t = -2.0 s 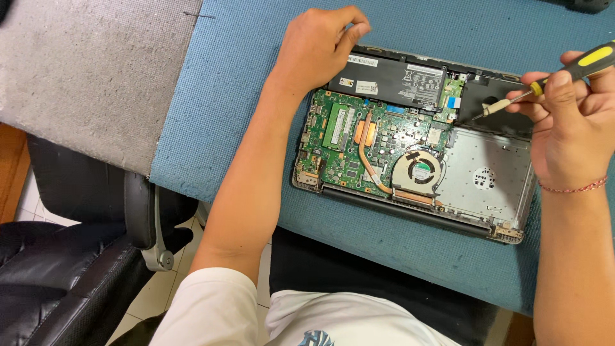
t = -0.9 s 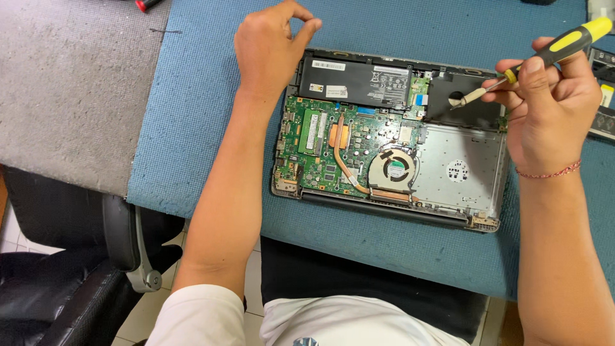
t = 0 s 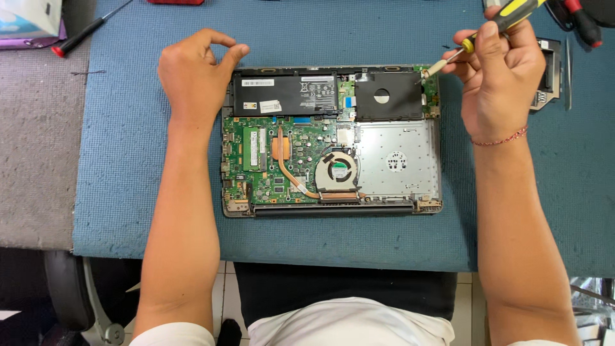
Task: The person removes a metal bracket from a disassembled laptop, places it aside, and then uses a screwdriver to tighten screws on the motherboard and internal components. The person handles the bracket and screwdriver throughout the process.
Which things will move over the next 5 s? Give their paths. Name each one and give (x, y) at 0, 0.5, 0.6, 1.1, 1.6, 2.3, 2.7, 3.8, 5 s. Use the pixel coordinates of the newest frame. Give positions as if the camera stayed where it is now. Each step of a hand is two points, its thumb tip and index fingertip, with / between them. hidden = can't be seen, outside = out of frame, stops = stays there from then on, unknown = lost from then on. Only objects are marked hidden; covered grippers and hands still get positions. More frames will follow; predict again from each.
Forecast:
yellow and black screwdriver: (482, 35) (451, 84) (454, 81) (455, 87) (466, 73) (452, 91) (451, 86) (459, 86) (444, 95)
right hand: (486, 26)/(487, 14) (439, 90)/(448, 83) (441, 88)/(450, 80) (443, 98)/(449, 87) (440, 99)/(467, 89) (430, 117)/(426, 80) (423, 105)/(419, 78) (433, 108)/(436, 92) (433, 111)/(432, 98)

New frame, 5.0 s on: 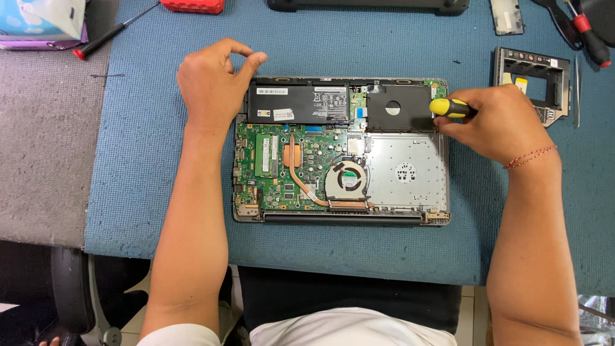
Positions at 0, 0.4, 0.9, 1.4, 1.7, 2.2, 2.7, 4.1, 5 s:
yellow and black screwdriver: (455, 109) (445, 114) (467, 98) (476, 94) (483, 90) (490, 83) (494, 92) (481, 77) (482, 77)
left hand: (264, 54)/(249, 60) (265, 56)/(251, 61) (270, 58)/(254, 63) (270, 58)/(257, 64) (265, 57)/(256, 67) (202, 32)/(234, 44) (225, 74)/(226, 70) (235, 87)/(225, 74) (234, 87)/(225, 75)
right hand: (443, 124)/(443, 111) (443, 126)/(442, 114) (440, 116)/(439, 111) (437, 114)/(443, 114) (452, 100)/(454, 103) (452, 95)/(475, 98) (459, 98)/(482, 87) (449, 93)/(475, 84) (449, 92)/(476, 86)

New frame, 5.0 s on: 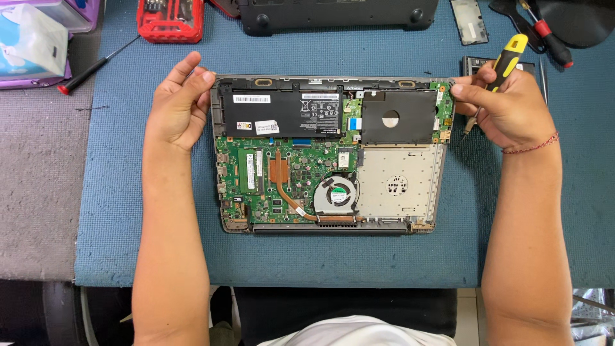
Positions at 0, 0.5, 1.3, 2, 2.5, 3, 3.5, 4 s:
yellow and black screwdriver: (499, 76) (493, 86) (508, 80) (522, 84) (527, 85) (506, 90) (495, 88) (480, 92)
left hand: (209, 76)/(196, 57) (207, 67)/(193, 47) (208, 69)/(207, 54) (175, 56)/(177, 42) (181, 61)/(182, 44) (191, 64)/(196, 63) (195, 61)/(202, 60) (198, 62)/(204, 60)
right hand: (458, 88)/(489, 85) (444, 109)/(482, 98) (471, 88)/(488, 92) (484, 86)/(504, 101) (519, 90)/(503, 89) (533, 75)/(502, 80) (530, 61)/(501, 75) (501, 67)/(481, 85)

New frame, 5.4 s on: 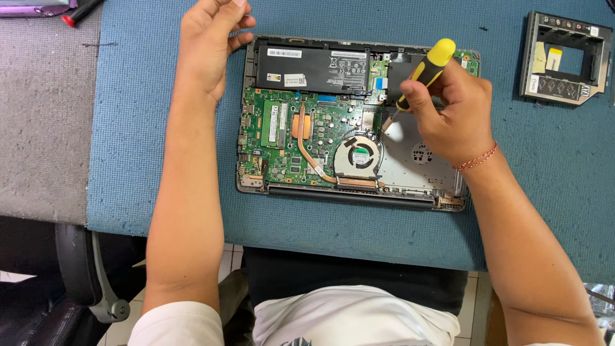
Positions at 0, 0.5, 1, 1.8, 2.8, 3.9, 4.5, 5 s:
yellow and black screwdriver: (419, 80) (413, 117) (369, 116) (309, 154) (312, 153) (400, 126) (423, 154) (459, 190)
left hand: (240, 2)/(245, 3) (405, 136)/(439, 95) (427, 157)/(386, 107) (326, 206)/(316, 151) (321, 192)/(316, 154) (316, 153)/(322, 148) (330, 172)/(332, 167) (361, 175)/(358, 146)
right hand: (406, 83)/(417, 83) (395, 132)/(408, 117) (381, 123)/(369, 116) (320, 150)/(321, 136) (312, 161)/(318, 137) (399, 138)/(410, 111) (425, 164)/(443, 141) (461, 204)/(485, 178)

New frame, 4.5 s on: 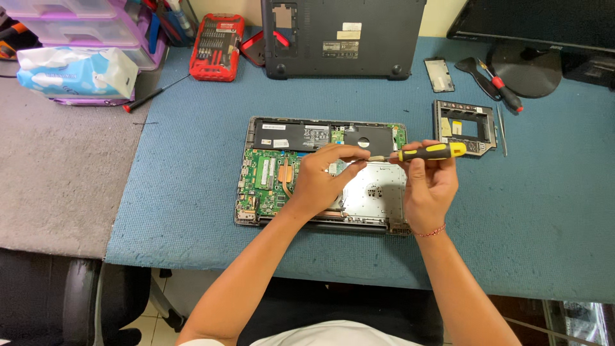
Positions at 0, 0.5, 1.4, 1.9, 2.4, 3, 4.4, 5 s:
yellow and black screwdriver: (415, 154) (445, 161) (447, 158) (453, 156) (436, 130) (431, 130) stops
left hand: (364, 163)/(367, 155) (382, 168)/(376, 152) (385, 165)/(391, 143) (391, 166)/(389, 142) (403, 183)/(400, 146) (401, 184)/(400, 146) (453, 143)/(452, 78) (438, 129)/(452, 105)
right hand: (419, 158)/(424, 144) (450, 166)/(455, 151) (446, 163)/(457, 147) (456, 159)/(467, 146) (428, 136)/(440, 120) (422, 137)/(433, 122) (412, 145)/(427, 140) (410, 148)/(415, 131)

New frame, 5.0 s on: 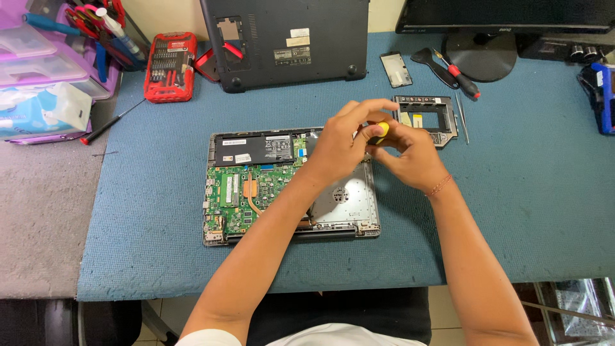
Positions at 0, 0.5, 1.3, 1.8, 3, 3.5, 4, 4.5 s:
yellow and black screwdriver: (379, 133) (378, 136) (410, 133) (344, 161) (392, 137) (402, 133) (412, 127) (381, 124)
left hand: (384, 130)/(394, 105) (386, 131)/(398, 103) (314, 160)/(314, 157) (313, 158)/(313, 157) (312, 150)/(317, 148) (311, 157)/(316, 155) (320, 165)/(321, 158) (320, 165)/(325, 160)
right hand: (367, 150)/(368, 132) (367, 147)/(385, 133) (384, 131)/(391, 126) (334, 165)/(332, 154) (378, 139)/(377, 140) (390, 135)/(390, 133) (411, 118)/(395, 110) (373, 129)/(379, 113)

